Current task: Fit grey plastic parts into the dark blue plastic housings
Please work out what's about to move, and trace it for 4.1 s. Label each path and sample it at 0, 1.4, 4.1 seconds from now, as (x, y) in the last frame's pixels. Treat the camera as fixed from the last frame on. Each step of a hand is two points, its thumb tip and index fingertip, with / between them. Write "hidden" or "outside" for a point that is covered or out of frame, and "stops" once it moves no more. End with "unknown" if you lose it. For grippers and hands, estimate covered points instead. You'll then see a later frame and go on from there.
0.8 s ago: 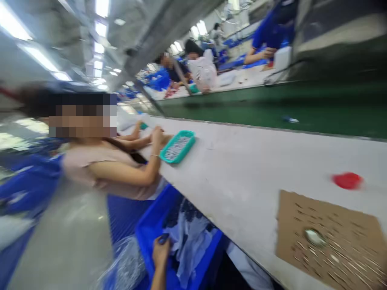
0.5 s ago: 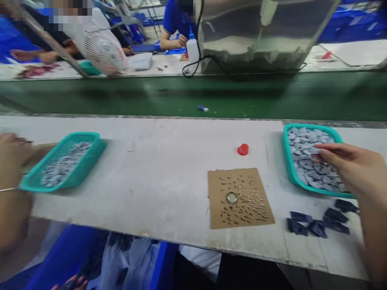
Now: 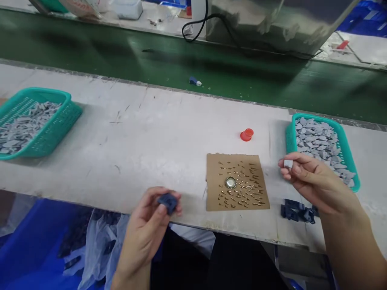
dark blue plastic housing: (167, 202) (220, 190) (218, 193)
small grey plastic part: (288, 164) (260, 185) (231, 196)
left hand: (168, 203)/(165, 193) (211, 211)/(200, 185) (202, 199)/(206, 188)
right hand: (286, 168)/(274, 165) (248, 191)/(246, 183) (211, 217)/(212, 179)

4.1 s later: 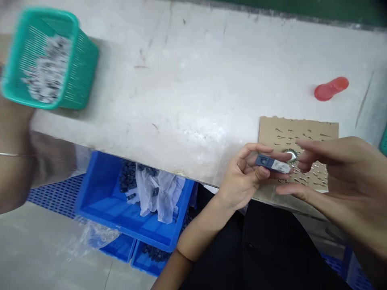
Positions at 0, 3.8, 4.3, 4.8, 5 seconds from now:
dark blue plastic housing: (264, 162) outside stops
small grey plastic part: (281, 167) outside stops
dark blue plastic housing: hidden hidden hidden (257, 155) (269, 162)
small grey plastic part: hidden hidden outside (364, 151) (341, 151)
right hand: (280, 191)/(299, 146) outside outside (367, 165)/(337, 143) (345, 160)/(334, 144)

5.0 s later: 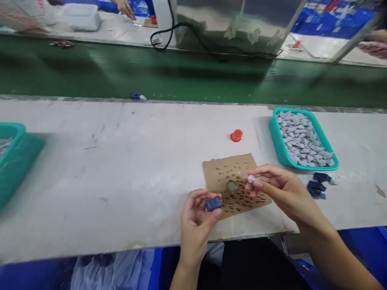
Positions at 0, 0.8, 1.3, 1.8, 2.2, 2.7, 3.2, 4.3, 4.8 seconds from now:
dark blue plastic housing: (213, 204) (216, 209) (210, 207) (203, 202) (205, 201) (205, 202) (210, 203) (217, 206) (215, 208)
small grey plastic part: (252, 179) (258, 189) (255, 185) (246, 184) (240, 186) hidden hidden hidden hidden
left hand: (222, 208)/(208, 194) (230, 221)/(219, 208) (224, 217)/(214, 198) (217, 210)/(204, 199) (215, 207)/(206, 197) (215, 209)/(210, 199) (222, 212)/(212, 200) (229, 218)/(218, 202) (227, 216)/(218, 203)
right hand: (254, 185)/(248, 174) (258, 193)/(256, 186) (254, 187)/(252, 183) (251, 185)/(248, 182) (251, 189)/(237, 188) unknown

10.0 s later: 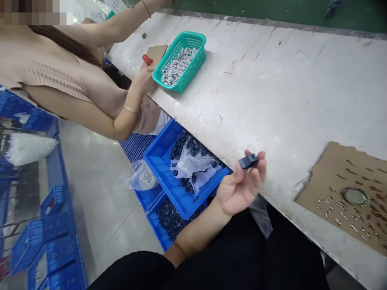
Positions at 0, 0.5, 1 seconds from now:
dark blue plastic housing: (248, 161) (282, 170) (297, 181)
left hand: (246, 163)/(248, 154) (272, 162)/(286, 162) (294, 169)/(299, 177)

